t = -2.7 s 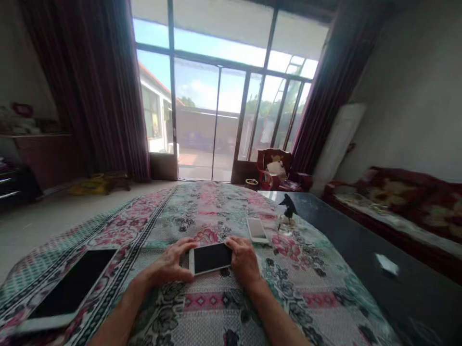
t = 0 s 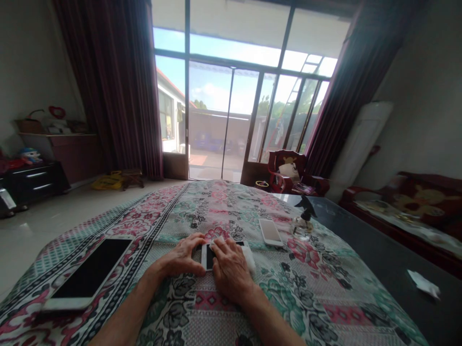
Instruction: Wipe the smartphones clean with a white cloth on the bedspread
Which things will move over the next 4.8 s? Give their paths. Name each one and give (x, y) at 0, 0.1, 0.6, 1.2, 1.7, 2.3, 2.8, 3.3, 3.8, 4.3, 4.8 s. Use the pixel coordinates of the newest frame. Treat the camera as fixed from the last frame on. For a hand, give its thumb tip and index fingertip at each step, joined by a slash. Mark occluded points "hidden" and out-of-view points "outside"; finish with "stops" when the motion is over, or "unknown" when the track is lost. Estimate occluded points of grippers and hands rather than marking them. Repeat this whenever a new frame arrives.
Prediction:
white smartphone with black screen: (215, 256) (219, 255) (221, 254) (223, 254) (223, 253) (226, 253) (228, 253) stops
right hand: (215, 260)/(210, 247) (213, 261)/(206, 248) (212, 261)/(205, 249) (213, 260)/(209, 248) (213, 260)/(208, 249) (214, 258)/(209, 247) (213, 259)/(208, 247) (216, 262)/(209, 263) (217, 264)/(207, 263) (219, 266)/(207, 265) (215, 269)/(203, 264)

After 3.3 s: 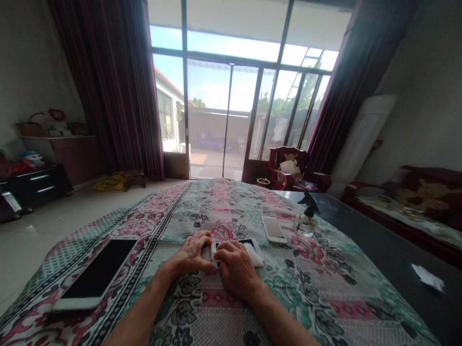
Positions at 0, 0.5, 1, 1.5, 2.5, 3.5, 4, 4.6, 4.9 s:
white smartphone with black screen: (235, 249) (234, 249) (235, 250) (236, 251) (236, 251) (229, 256) (228, 256) (222, 256) (222, 255)
white wiping cloth: (252, 255) (252, 255) (252, 256) (253, 259) (262, 262) (284, 266) (269, 261) (258, 257) (255, 259)
right hand: (221, 260)/(214, 261) (223, 262)/(212, 262) (224, 264)/(213, 263) (221, 267)/(209, 263) (232, 273)/(221, 270) (255, 255)/(245, 248) (234, 259)/(230, 245) (225, 254)/(219, 246) (222, 262)/(213, 251)

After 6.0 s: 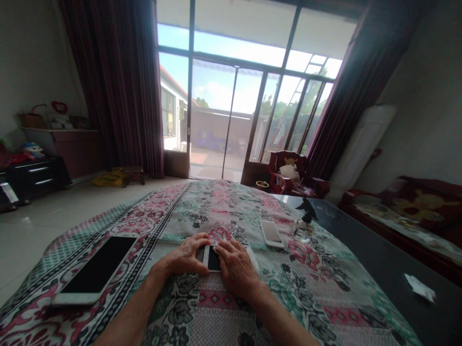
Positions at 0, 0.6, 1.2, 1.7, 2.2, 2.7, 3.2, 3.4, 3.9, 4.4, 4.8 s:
white smartphone with black screen: (218, 258) (227, 258) (226, 259) (225, 259) (226, 257) (226, 255) (225, 257) (223, 258) (227, 255) stops
white wiping cloth: (251, 259) (238, 260) (278, 272) (279, 276) (280, 277) (280, 276) (277, 279) (265, 276) (251, 271) (283, 279) (288, 280)
right hand: (221, 257)/(213, 250) (245, 272)/(231, 265) (250, 269)/(239, 256) (246, 266)/(237, 255) (245, 264)/(238, 257) (246, 266)/(238, 257) (242, 267)/(234, 258) (231, 267)/(223, 259) (217, 274)/(210, 269) (250, 276)/(238, 267) (253, 267)/(244, 256)

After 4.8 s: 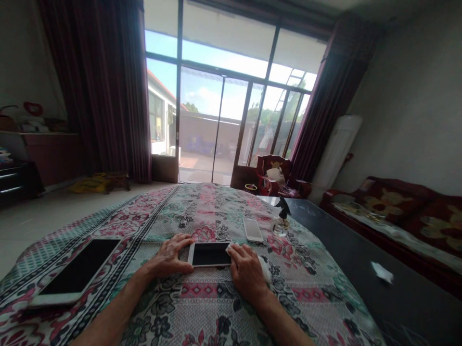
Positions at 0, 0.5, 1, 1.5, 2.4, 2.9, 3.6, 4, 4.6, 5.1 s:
white smartphone with black screen: (211, 254) (204, 254) (204, 254) (209, 255) (200, 255) (210, 254) (210, 251) (209, 253) stops
white wiping cloth: (263, 268) (230, 257) (241, 258) (258, 262) (235, 254) (256, 261) (229, 260) (247, 264) (249, 266) (244, 258)
right hand: (233, 259)/(225, 250) (198, 258)/(194, 252) (212, 251)/(208, 248) (231, 243)/(227, 245) (204, 248)/(201, 247) (231, 241)/(227, 244) (195, 264)/(191, 263) (218, 266)/(209, 262) (219, 264)/(211, 253) (215, 250)/(211, 243)

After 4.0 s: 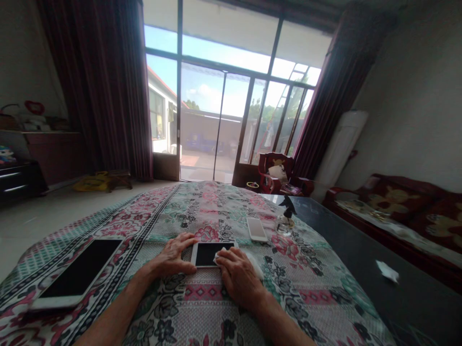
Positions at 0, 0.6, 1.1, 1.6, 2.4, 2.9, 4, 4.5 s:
white smartphone with black screen: (213, 254) (213, 254) (212, 255) (212, 255) (213, 254) (216, 251) (199, 252) (202, 251)
white wiping cloth: (253, 265) (254, 267) (249, 259) (258, 268) (267, 264) stops
left hand: (193, 269)/(199, 241) (193, 269)/(198, 242) (193, 268)/(198, 241) (192, 269)/(198, 242) (207, 270)/(211, 239) (219, 269)/(228, 244) (210, 255)/(219, 235) (198, 226)/(196, 219)
right hand: (223, 267)/(213, 263) (223, 265)/(215, 253) (219, 250)/(214, 244) (228, 253)/(223, 248) (239, 251)/(232, 245) (241, 253)/(233, 246) stops

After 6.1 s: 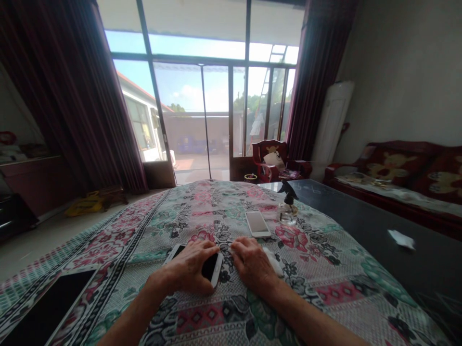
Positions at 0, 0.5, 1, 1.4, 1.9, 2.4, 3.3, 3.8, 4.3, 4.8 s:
white smartphone with black screen: (193, 264) (200, 252) (199, 252) (202, 256) (200, 254) (200, 254) (199, 255) (198, 253) (198, 253) (200, 256)
white wiping cloth: (272, 261) (238, 248) (232, 267) (237, 253) (234, 259) (234, 260) (234, 259) (232, 264) (231, 267) (236, 256)
left hand: (208, 289)/(224, 253) (210, 271)/(222, 240) (208, 269)/(219, 240) (211, 275)/(224, 247) (209, 272)/(222, 243) (209, 272)/(222, 244) (210, 272)/(223, 247) (208, 266)/(220, 242) (207, 264)/(218, 240) (208, 272)/(222, 248)
right hand: (235, 252)/(230, 249) (232, 243)/(228, 240) (221, 259)/(216, 258) (228, 247)/(225, 247) (225, 254)/(222, 253) (225, 255)/(221, 255) (225, 252)/(221, 251) (222, 258)/(219, 258) (221, 262)/(219, 263) (227, 252)/(224, 253)

